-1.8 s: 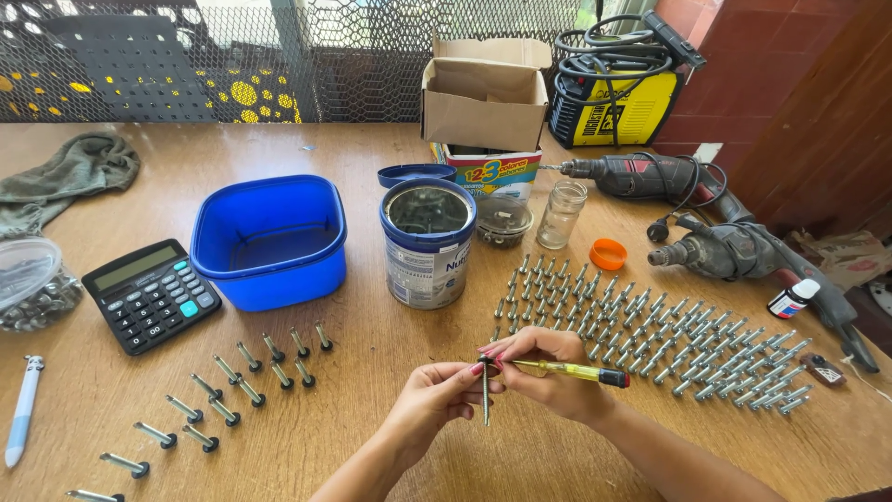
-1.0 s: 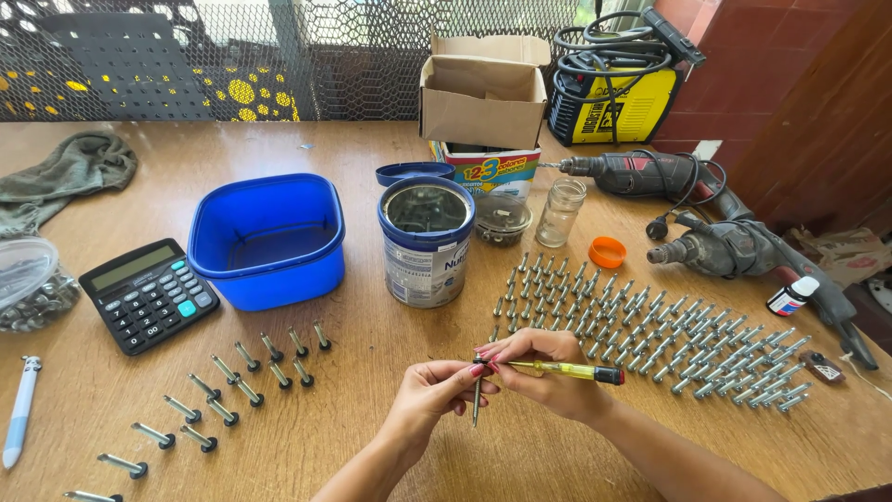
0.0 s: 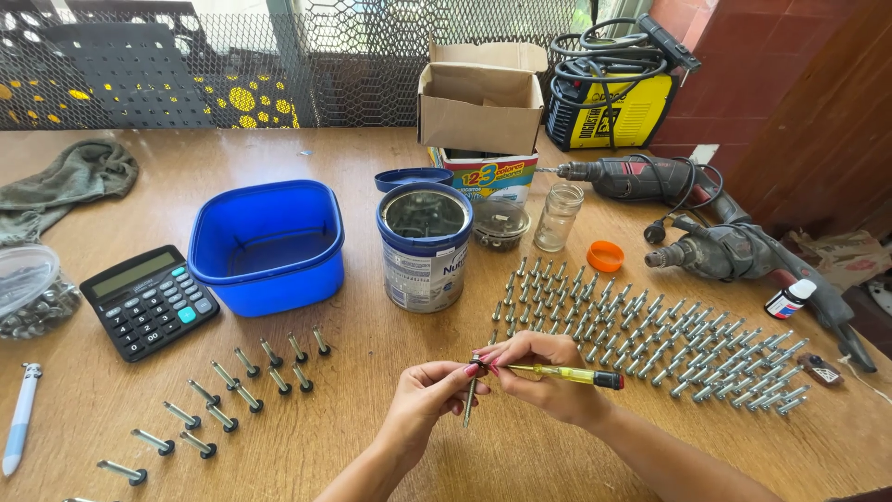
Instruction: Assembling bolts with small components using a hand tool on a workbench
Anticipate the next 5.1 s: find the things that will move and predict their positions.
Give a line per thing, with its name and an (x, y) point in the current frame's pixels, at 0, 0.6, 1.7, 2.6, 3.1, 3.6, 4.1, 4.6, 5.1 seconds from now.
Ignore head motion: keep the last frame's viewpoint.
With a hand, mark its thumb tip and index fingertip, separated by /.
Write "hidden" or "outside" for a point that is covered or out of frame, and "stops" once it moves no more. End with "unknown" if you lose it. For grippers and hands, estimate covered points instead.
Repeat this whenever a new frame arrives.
left hand: (472, 368)/(483, 372) (481, 375)/(498, 382) (475, 374)/(488, 382) (470, 373)/(487, 385) (482, 380)/(495, 388) (478, 373)/(497, 388) (488, 384)/(491, 390) stops

